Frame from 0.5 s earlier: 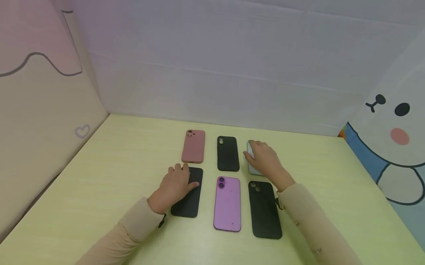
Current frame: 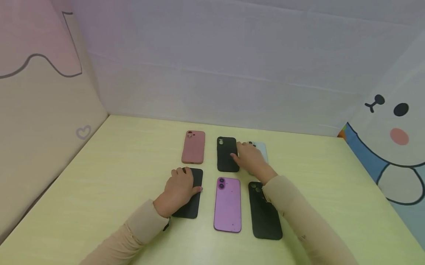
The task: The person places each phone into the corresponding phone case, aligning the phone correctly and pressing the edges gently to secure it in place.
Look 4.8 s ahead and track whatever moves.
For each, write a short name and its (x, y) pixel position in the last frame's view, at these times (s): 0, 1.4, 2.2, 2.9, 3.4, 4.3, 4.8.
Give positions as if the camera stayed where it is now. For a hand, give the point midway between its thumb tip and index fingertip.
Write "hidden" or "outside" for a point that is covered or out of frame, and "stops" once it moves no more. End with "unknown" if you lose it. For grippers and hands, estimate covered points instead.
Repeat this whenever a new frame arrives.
black phone: (188, 194) (189, 193) (189, 194) (189, 193) (190, 192) (190, 188) (191, 182)
left hand: (193, 179) (194, 179) (194, 180) (188, 180) (187, 175) (184, 170) (184, 165)
right hand: (234, 150) (222, 161) (223, 155) (226, 149) (232, 150) (235, 147) (238, 146)

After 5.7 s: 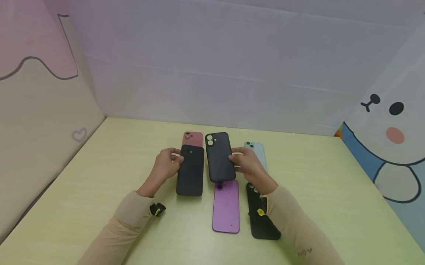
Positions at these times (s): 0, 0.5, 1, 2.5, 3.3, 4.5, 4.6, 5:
black phone case: (220, 157) (215, 162) (213, 162) (208, 162) stops
left hand: (182, 155) (183, 152) (185, 150) (190, 149) (191, 148) (197, 146) stops
right hand: (229, 154) (224, 158) (221, 160) (216, 159) stops

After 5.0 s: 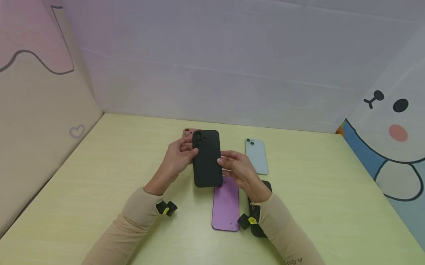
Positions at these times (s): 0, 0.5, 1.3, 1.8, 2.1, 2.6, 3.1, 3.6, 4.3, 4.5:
black phone case: (207, 158) (207, 159) (209, 169) (209, 170) (209, 172) (213, 169) (221, 155) (220, 150) (216, 152) (216, 153)
left hand: (196, 144) (196, 144) (202, 152) (203, 152) (203, 153) (207, 153) (204, 162) (198, 151) (194, 150) (194, 148)
right hand: (217, 157) (217, 154) (224, 149) (225, 150) (224, 151) (230, 148) (243, 142) (243, 140) (239, 141) (239, 142)

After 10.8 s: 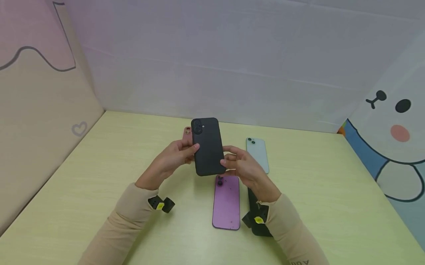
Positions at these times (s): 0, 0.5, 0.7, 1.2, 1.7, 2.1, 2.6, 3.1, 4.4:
black phone case: (208, 146) (203, 154) (202, 155) (197, 152) (197, 155) (195, 157) (191, 158) (189, 158) (165, 176)
left hand: (198, 147) (186, 137) (185, 136) (182, 134) (185, 138) (187, 141) (188, 141) (187, 142) (168, 160)
right hand: (218, 156) (216, 159) (215, 159) (213, 164) (211, 169) (205, 173) (199, 176) (195, 177) (227, 179)

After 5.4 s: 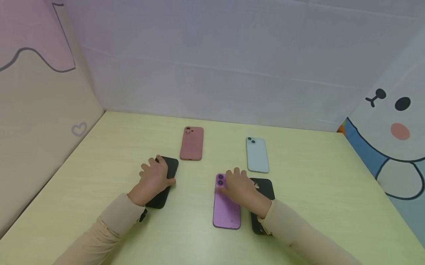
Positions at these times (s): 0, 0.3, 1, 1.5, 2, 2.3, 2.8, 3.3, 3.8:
left hand: (166, 168) (166, 169) (172, 169) (180, 160) (186, 155) (189, 153) (192, 152) stops

